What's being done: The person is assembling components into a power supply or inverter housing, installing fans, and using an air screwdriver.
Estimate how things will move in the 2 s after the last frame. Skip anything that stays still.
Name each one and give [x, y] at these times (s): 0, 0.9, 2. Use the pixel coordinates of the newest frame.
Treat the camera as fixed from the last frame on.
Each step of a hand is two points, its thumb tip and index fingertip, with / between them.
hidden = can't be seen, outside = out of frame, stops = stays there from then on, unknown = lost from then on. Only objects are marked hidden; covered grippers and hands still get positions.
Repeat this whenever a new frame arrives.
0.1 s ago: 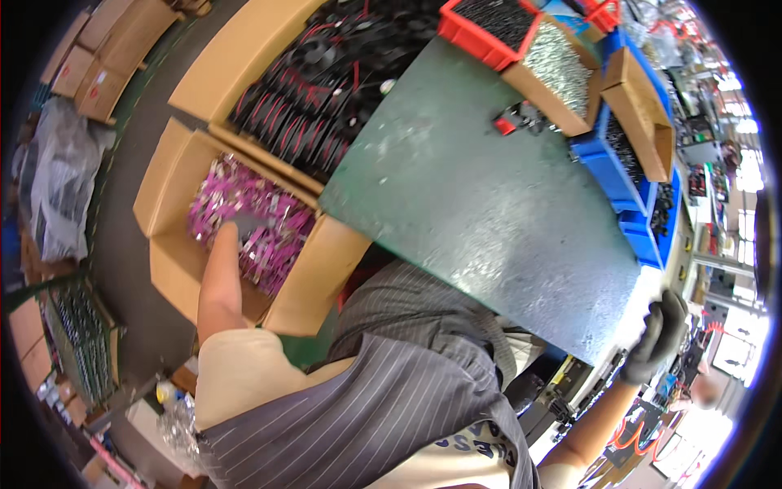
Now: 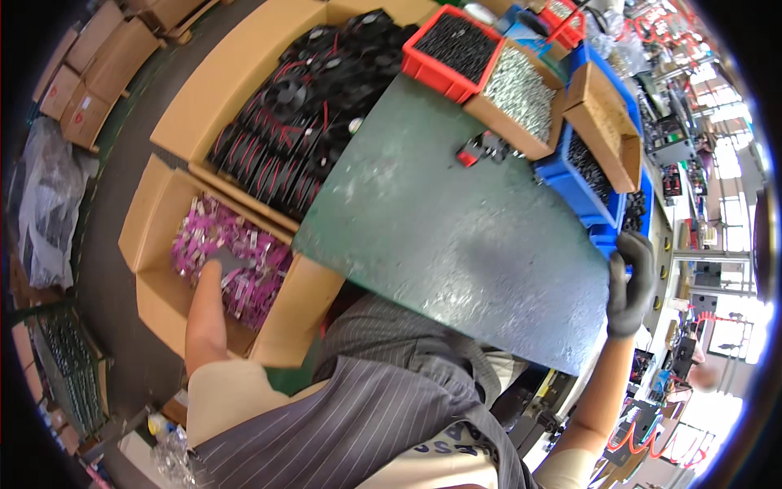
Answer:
left hand: [254, 269]/[228, 249] [240, 275]/[221, 265] [193, 244]/[193, 236]
right hand: [622, 256]/[628, 237] [572, 31]/[562, 14] [657, 100]/[647, 91]

